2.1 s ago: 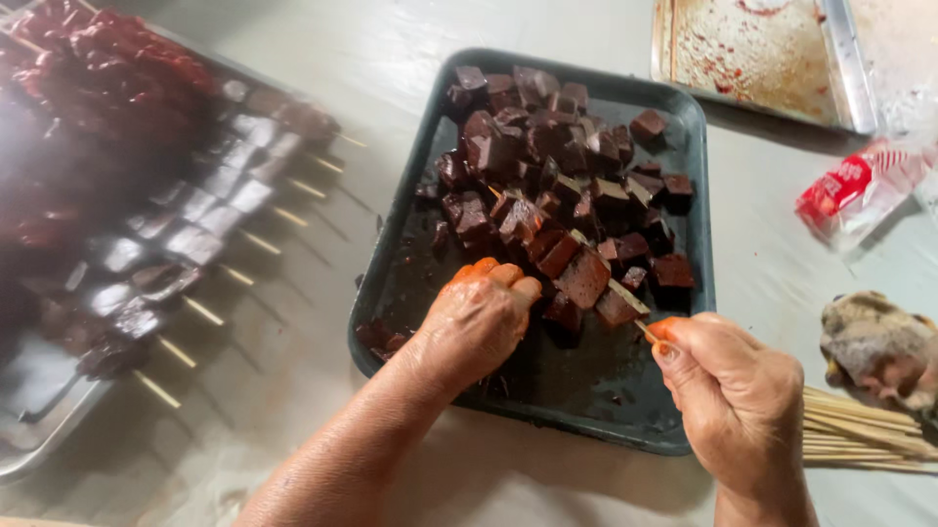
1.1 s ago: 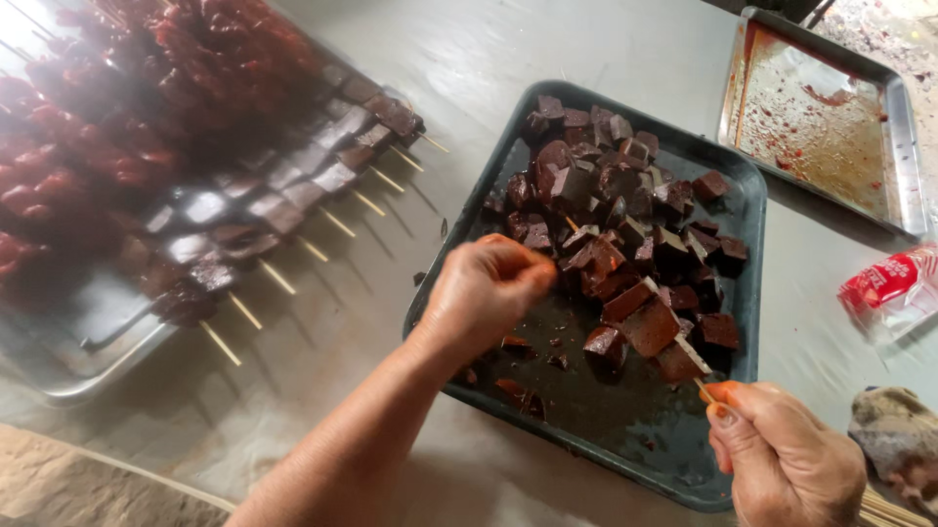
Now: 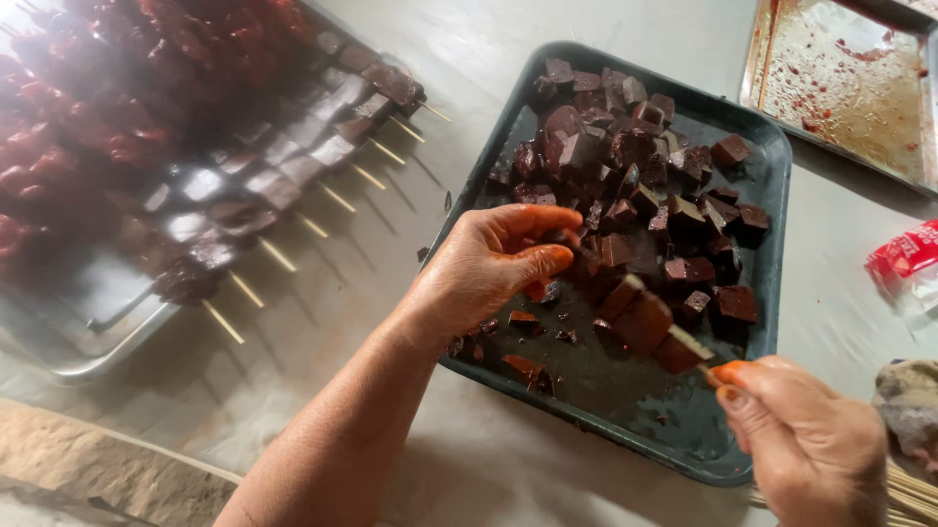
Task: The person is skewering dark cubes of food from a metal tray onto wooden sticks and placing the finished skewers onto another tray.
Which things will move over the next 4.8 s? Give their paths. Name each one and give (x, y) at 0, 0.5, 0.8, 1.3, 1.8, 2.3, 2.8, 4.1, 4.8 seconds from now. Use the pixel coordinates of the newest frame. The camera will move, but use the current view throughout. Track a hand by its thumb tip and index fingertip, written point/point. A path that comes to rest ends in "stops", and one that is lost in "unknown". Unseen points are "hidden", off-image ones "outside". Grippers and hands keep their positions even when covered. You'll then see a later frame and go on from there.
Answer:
wooden skewer loaded with dark cubes: (635, 310) (669, 290) (650, 299) (644, 306) (636, 307) (629, 301) (639, 289) (199, 276) (174, 276)
small dark food cube: hidden hidden hidden (529, 208) (537, 211) (557, 219) hidden hidden hidden
left hand: (567, 249)/(574, 220) (533, 292)/(534, 281) (537, 301)/(558, 295) (502, 200)/(525, 196) (511, 201)/(538, 199) (531, 210)/(548, 201) (540, 190)/(564, 201) (596, 215)/(599, 220) (552, 215)/(564, 194)
right hand: (735, 391)/(718, 376) (763, 380)/(747, 368) (742, 380)/(729, 368) (743, 392)/(734, 377) (732, 392)/(725, 377) (720, 390)/(711, 374) (609, 288)/(599, 273) (181, 360)/(200, 360) (830, 448)/(838, 442)

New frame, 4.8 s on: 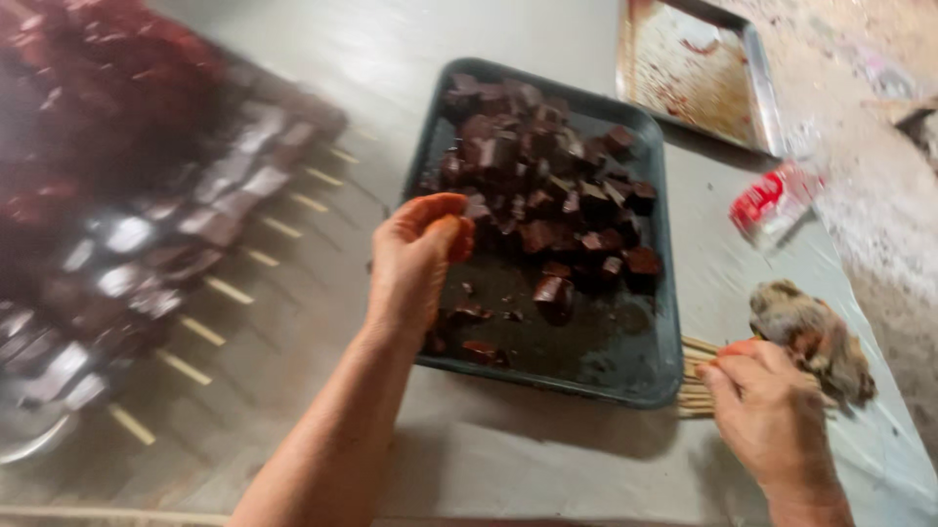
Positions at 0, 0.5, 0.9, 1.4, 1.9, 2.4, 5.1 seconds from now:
bare wooden stick: hidden hidden hidden hidden (929, 341) (913, 427) outside
left hand: (455, 220)/(462, 199) (539, 283)/(539, 249) (539, 302)/(537, 278) (548, 315)/(559, 290) (553, 317)/(557, 290) (550, 324)/(558, 288) unknown
right hand: (707, 365)/(712, 358) (701, 385)/(694, 364) (717, 376)/(712, 365) (743, 380)/(730, 374) (863, 347)/(844, 341) (914, 480)/(908, 466) outside

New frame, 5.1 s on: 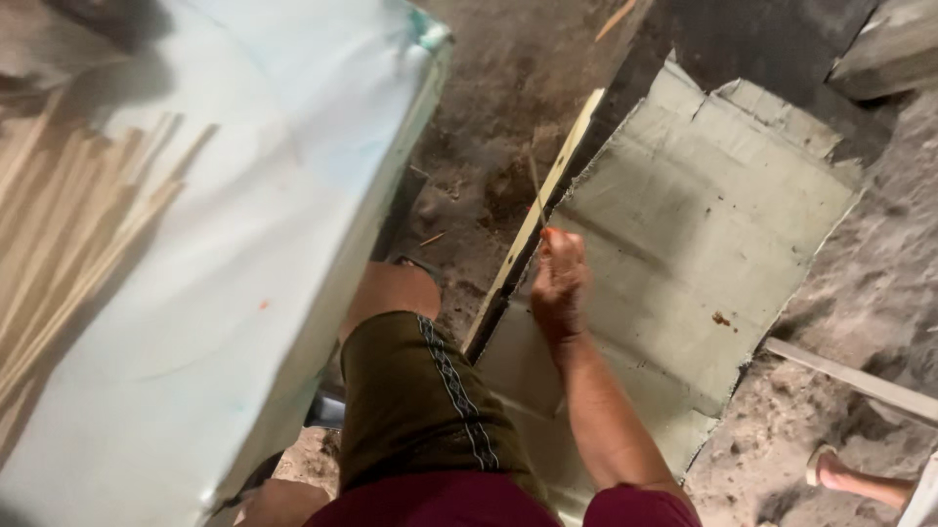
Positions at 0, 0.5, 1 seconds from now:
right hand: (550, 251)/(543, 233) (553, 252)/(550, 233) (572, 291)/(562, 280)

